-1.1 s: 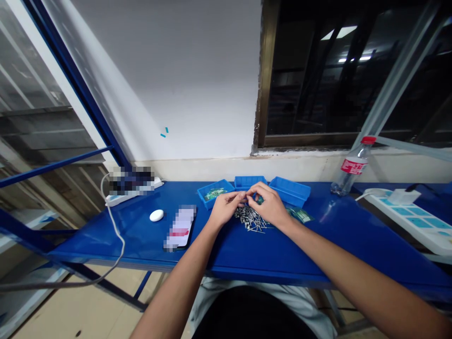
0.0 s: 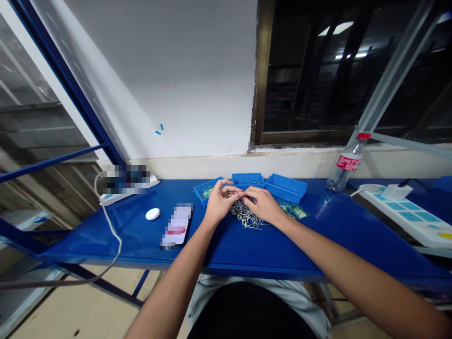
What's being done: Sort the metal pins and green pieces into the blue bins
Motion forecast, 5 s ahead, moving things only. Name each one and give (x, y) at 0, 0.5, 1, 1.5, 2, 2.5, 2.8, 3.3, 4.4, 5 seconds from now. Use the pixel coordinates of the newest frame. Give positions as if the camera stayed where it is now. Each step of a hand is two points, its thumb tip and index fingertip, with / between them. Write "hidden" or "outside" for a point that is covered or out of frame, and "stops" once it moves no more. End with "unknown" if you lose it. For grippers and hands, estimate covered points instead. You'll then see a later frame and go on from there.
metal pin: (242, 193) (248, 184) (270, 174) hidden hidden hidden hidden hidden hidden hidden
metal pin: hidden hidden hidden hidden hidden (240, 191) (240, 192) (241, 190) (256, 183) hidden
left hand: (242, 194)/(233, 185) (236, 191)/(231, 177) (232, 188)/(228, 178) (230, 188)/(228, 179) (230, 189)/(228, 180) (239, 193)/(242, 195) (240, 193)/(243, 194) (239, 194)/(241, 193) (220, 182)/(220, 176) (229, 185)/(233, 187)
right hand: (244, 197)/(240, 200) (250, 186)/(246, 189) (266, 176)/(265, 179) (240, 199)/(239, 201) (236, 200)/(235, 203) (244, 193)/(240, 193) (241, 195)/(242, 193) (245, 193)/(240, 191) (258, 182)/(256, 185) (243, 205)/(240, 207)

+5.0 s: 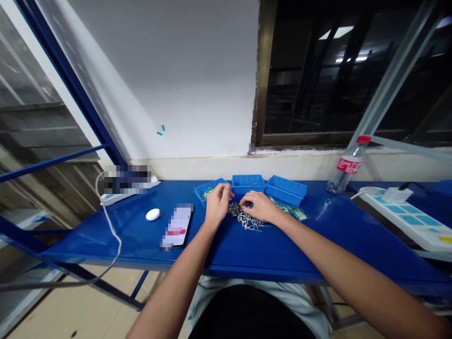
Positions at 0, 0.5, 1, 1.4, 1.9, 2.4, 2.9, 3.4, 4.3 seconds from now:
metal pin: hidden (242, 195) (243, 194) (242, 194) (244, 193) (251, 186) hidden hidden hidden
left hand: (230, 187)/(234, 188) (240, 198)/(243, 195) (243, 195)/(244, 197) (244, 198)/(242, 195) (242, 198)/(240, 188) (239, 196)/(241, 187) (229, 193)/(231, 183) (229, 194)/(233, 185) unknown
right hand: (244, 206)/(240, 208) (247, 196)/(244, 195) (248, 197)/(242, 195) (245, 197)/(243, 195) (245, 197)/(244, 190) (254, 189)/(249, 184) (253, 190)/(247, 189) (258, 189)/(256, 187) (255, 190)/(249, 181)

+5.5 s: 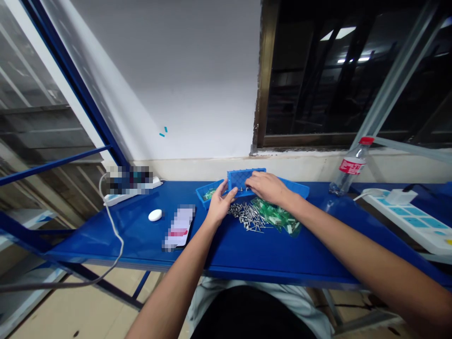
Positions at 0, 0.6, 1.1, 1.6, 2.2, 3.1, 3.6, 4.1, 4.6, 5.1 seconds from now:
right hand: (252, 188)/(249, 189) (241, 189)/(241, 190) (244, 190)/(243, 191) (242, 190)/(242, 190) (247, 189)/(247, 190) (278, 180)/(275, 181) (256, 185)/(255, 186) (280, 179)/(283, 179) (259, 187)/(257, 190) (261, 191)/(255, 190)

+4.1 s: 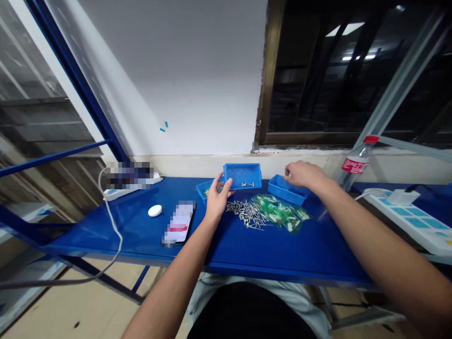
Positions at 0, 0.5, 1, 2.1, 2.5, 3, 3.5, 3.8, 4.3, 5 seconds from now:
blue plastic bin: (242, 176) (251, 177) (250, 181) stops
blue plastic bin: (288, 189) (288, 189) (288, 189) (291, 183) (275, 180) (274, 186) (267, 183) (263, 182) (259, 182) (250, 184)
left hand: (231, 180)/(224, 172) (234, 181)/(232, 177) (232, 186)/(234, 183) (237, 192)/(241, 186) (250, 201)/(239, 172) (249, 202)/(238, 171) (249, 198)/(238, 174) (248, 197)/(238, 174) (249, 198)/(240, 175) (247, 195)/(236, 173)
right hand: (281, 177)/(284, 177) (260, 185)/(258, 187) (261, 189)/(255, 188) (295, 193)/(299, 187) (274, 195)/(272, 161) (265, 203)/(262, 170) (268, 191)/(266, 193) (263, 187)/(261, 188) (251, 193)/(249, 197) (253, 189)/(252, 191)

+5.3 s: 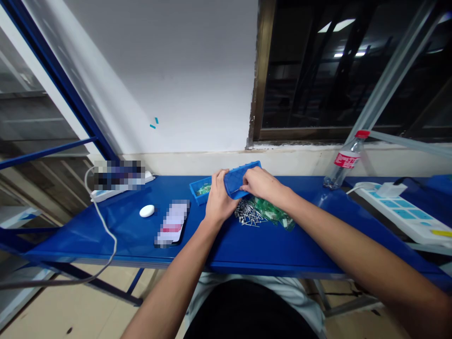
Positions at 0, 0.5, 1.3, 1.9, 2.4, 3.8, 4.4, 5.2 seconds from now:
blue plastic bin: (242, 179) (239, 178) (239, 173) (282, 184) (283, 184) stops
right hand: (243, 189)/(246, 189) (243, 186)/(240, 187) (254, 184)/(250, 181) (285, 194)/(288, 192) (285, 194)/(287, 191) (257, 189)/(253, 187) (247, 195)/(247, 189) (249, 202)/(242, 198)

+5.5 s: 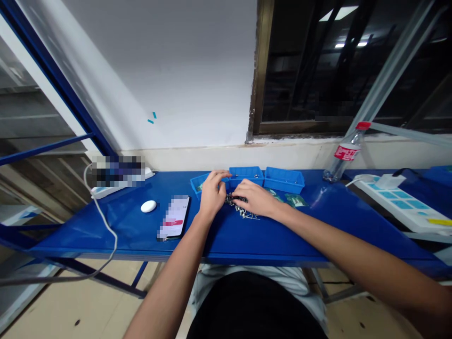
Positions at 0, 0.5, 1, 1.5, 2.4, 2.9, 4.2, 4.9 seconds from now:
metal pin: hidden hidden (243, 186) (244, 187) (242, 187) (257, 174) hidden hidden
left hand: (221, 183)/(233, 177) (225, 185)/(235, 181) (241, 191)/(245, 189) (243, 187)/(246, 192) (242, 190)/(239, 179) (229, 183)/(231, 179) (242, 187)/(243, 183) (242, 185)/(240, 179)
right hand: (235, 202)/(232, 201) (231, 203)/(231, 204) (246, 188)/(247, 184) (245, 189)/(242, 187) (247, 191)/(242, 187) (258, 176)/(253, 177) (246, 185)/(246, 181) (244, 188)/(244, 187)

